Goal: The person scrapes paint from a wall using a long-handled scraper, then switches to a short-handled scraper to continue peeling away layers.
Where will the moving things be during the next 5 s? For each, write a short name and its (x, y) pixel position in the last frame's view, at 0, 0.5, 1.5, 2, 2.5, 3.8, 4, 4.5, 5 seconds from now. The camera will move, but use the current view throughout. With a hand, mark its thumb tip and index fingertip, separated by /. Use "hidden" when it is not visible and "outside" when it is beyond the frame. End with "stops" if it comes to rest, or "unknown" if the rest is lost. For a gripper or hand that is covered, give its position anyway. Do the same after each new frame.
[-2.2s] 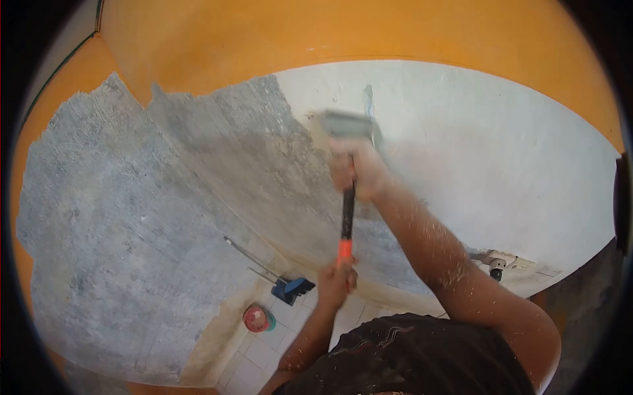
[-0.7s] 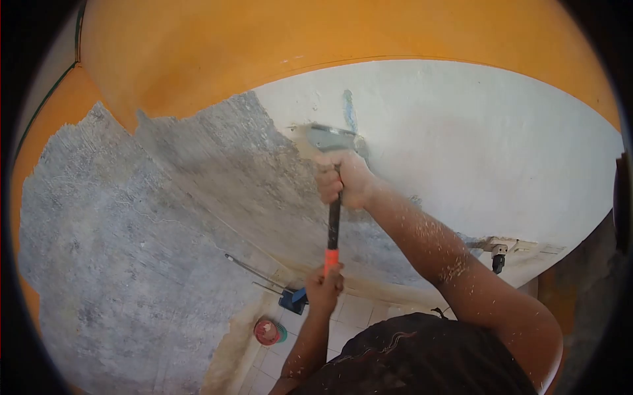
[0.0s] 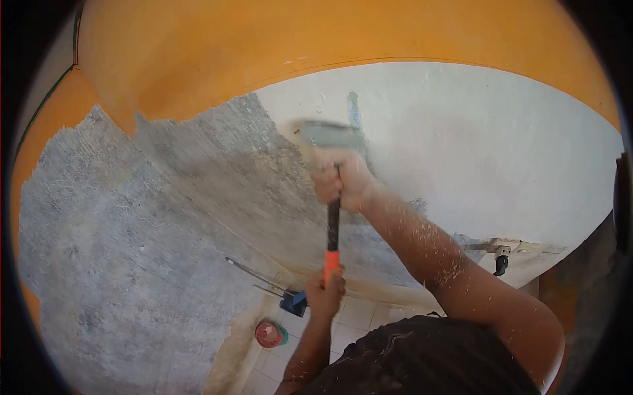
long scraper with black and orange handle: (333, 207) (348, 228) (336, 214) (353, 230) (332, 210) (348, 224) (335, 204) (388, 284) (416, 295)
left hand: (338, 270)/(344, 272) (351, 282)/(353, 283) (340, 274)/(346, 280) (356, 282)/(364, 286) (350, 274)/(354, 283) (358, 276)/(363, 280) (348, 264)/(348, 275) (386, 314)/(381, 319) (408, 323)/(401, 330)
right hand: (316, 152)/(341, 168) (328, 175)/(351, 190) (321, 168)/(344, 179) (329, 177)/(352, 189) (312, 155)/(337, 174) (328, 162)/(348, 183) (316, 144)/(336, 164) (378, 256)/(385, 263) (417, 268)/(421, 274)

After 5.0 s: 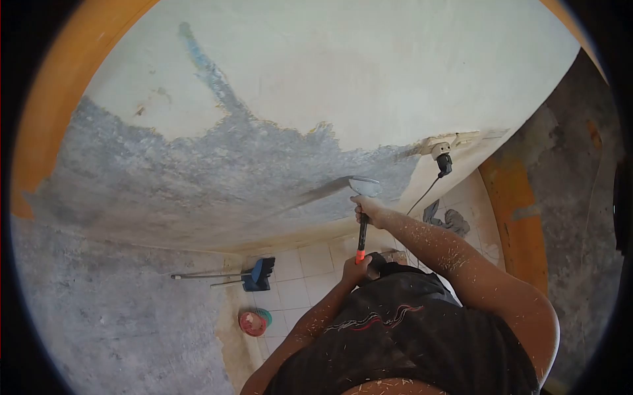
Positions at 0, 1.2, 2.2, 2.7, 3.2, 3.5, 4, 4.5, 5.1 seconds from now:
long scraper with black and orange handle: (363, 225) (375, 207) (367, 211) (363, 205) (357, 205) (350, 195) (356, 190) (355, 198) (339, 192)
left hand: (370, 256)/(366, 265) (383, 234)/(379, 242) (384, 237)/(383, 250) (385, 235)/(383, 249) (377, 235)/(376, 250) (373, 222)/(372, 238) (383, 217)/(379, 230) (381, 226)/(379, 238) (363, 225)/(361, 235)
right hand: (350, 198)/(358, 203) (361, 178)/(370, 181) (346, 185)/(356, 186) (344, 185)/(356, 185) (338, 181)/(349, 184) (328, 170)/(336, 174) (331, 166)/(339, 173) (332, 174)/(337, 181) (314, 164)/(322, 167)

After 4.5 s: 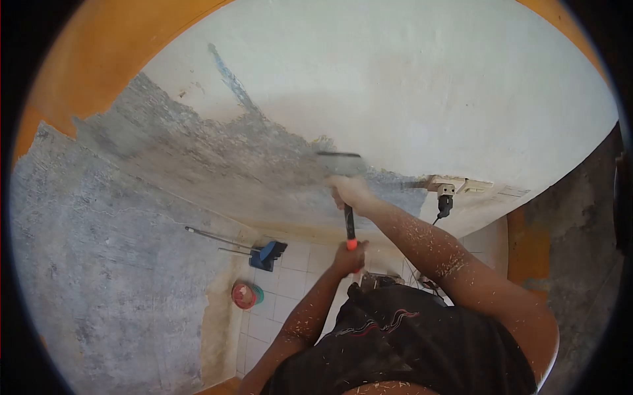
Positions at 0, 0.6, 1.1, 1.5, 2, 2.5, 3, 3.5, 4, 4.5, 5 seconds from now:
long scraper with black and orange handle: (348, 210) (332, 199) (262, 197) (238, 207) (258, 209) (249, 181) (256, 188) (265, 183) (271, 196) (264, 186) (275, 201)
left hand: (367, 244)/(361, 254) (349, 236)/(344, 245) (278, 251)/(290, 249) (260, 249)/(274, 248) (261, 257)/(273, 250) (258, 236)/(260, 225) (268, 244)/(269, 234) (280, 241)/(283, 232) (284, 249)/(286, 241) (282, 244)/(285, 238) (298, 249)/(295, 237)
right hand: (330, 182)/(333, 190) (311, 169)/(318, 173) (255, 217)/(270, 212) (235, 205)/(229, 205) (255, 189)/(257, 186) (251, 170)/(250, 165) (257, 173)/(254, 165) (265, 170)/(262, 165) (269, 181)/(265, 176) (266, 177)/(263, 167) (266, 179)/(263, 172)

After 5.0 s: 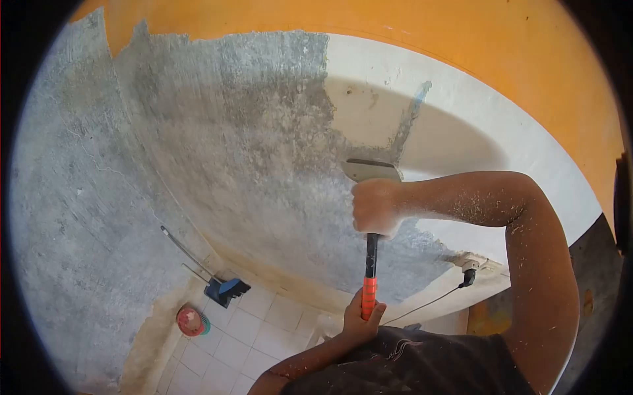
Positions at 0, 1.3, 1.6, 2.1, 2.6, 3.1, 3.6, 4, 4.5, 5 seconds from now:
long scraper with black and orange handle: (372, 241) (383, 236) (386, 234) (382, 229) (375, 224) (384, 229) (387, 235) (378, 223) (386, 231) (383, 226)
left hand: (375, 293)/(371, 281) (397, 310)/(384, 315) (396, 305)/(389, 313) (399, 302)/(392, 314) (398, 292)/(388, 310) (407, 304)/(394, 317) (407, 304)/(387, 320) (403, 297)/(385, 313) (407, 303)/(391, 319) (410, 297)/(389, 312)
right hand: (375, 217)/(378, 210) (389, 216)/(388, 209) (393, 216)/(391, 207) (392, 214)/(391, 204) (390, 211)/(387, 203) (390, 214)/(387, 202) (390, 215)/(388, 202) (390, 214)/(387, 201) (388, 211)/(387, 200) (390, 207)/(387, 198)

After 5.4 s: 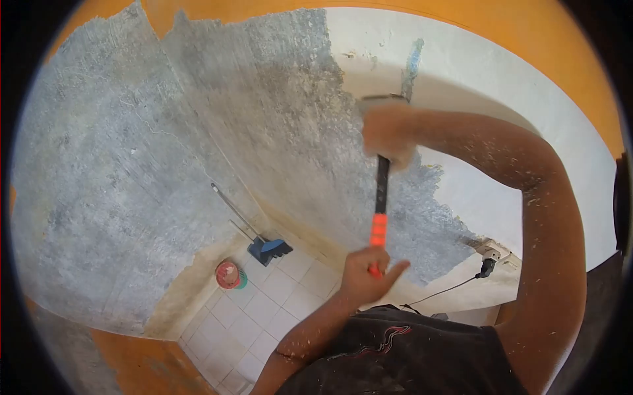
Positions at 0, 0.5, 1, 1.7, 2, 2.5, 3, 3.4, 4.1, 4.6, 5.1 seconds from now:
long scraper with black and orange handle: (382, 180) (381, 182) (374, 172) (385, 180) (382, 177) (377, 163) (377, 164) (382, 169) (382, 165) (374, 156) (368, 155)
left hand: (402, 262)/(375, 273) (401, 263)/(373, 273) (396, 255)/(369, 266) (401, 258)/(369, 271) (395, 265)/(362, 273) (392, 249)/(363, 260) (389, 254)/(359, 260) (392, 258)/(361, 267) (398, 258)/(364, 266) (389, 256)/(354, 262) (391, 255)/(359, 259)
right hand: (394, 163)/(391, 154) (389, 166)/(388, 153) (390, 164)/(389, 153) (389, 156)/(389, 144) (384, 164)/(391, 143) (383, 157)/(391, 137) (386, 155)/(390, 137) (390, 160)/(394, 141) (382, 156)/(387, 133) stops

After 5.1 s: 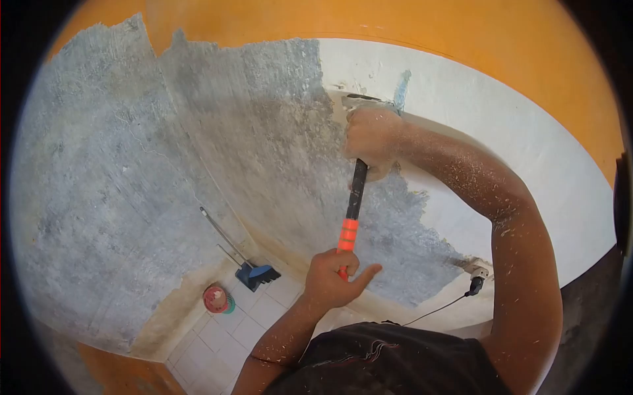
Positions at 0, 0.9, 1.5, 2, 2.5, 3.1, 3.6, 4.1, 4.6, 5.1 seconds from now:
long scraper with black and orange handle: (357, 184) (357, 188) (361, 196) (349, 186) (355, 193) (357, 189) (353, 178) (369, 189) (362, 170) (352, 183)
left hand: (380, 279)/(349, 283) (373, 279)/(338, 283) (369, 275)/(339, 287) (365, 270)/(338, 282) (366, 276)/(332, 286) (371, 276)/(336, 284) (363, 260)/(338, 272) (378, 279)/(343, 287) (375, 252)/(345, 263) (355, 268)/(327, 280)
right hand: (366, 183)/(376, 158) (364, 184)/(371, 161) (360, 191)/(368, 167) (354, 188)/(366, 164) (356, 190)/(366, 164) (360, 181)/(363, 158) (366, 171)/(372, 150) (372, 181)/(382, 157) (367, 165)/(378, 140) (355, 179)/(369, 155)

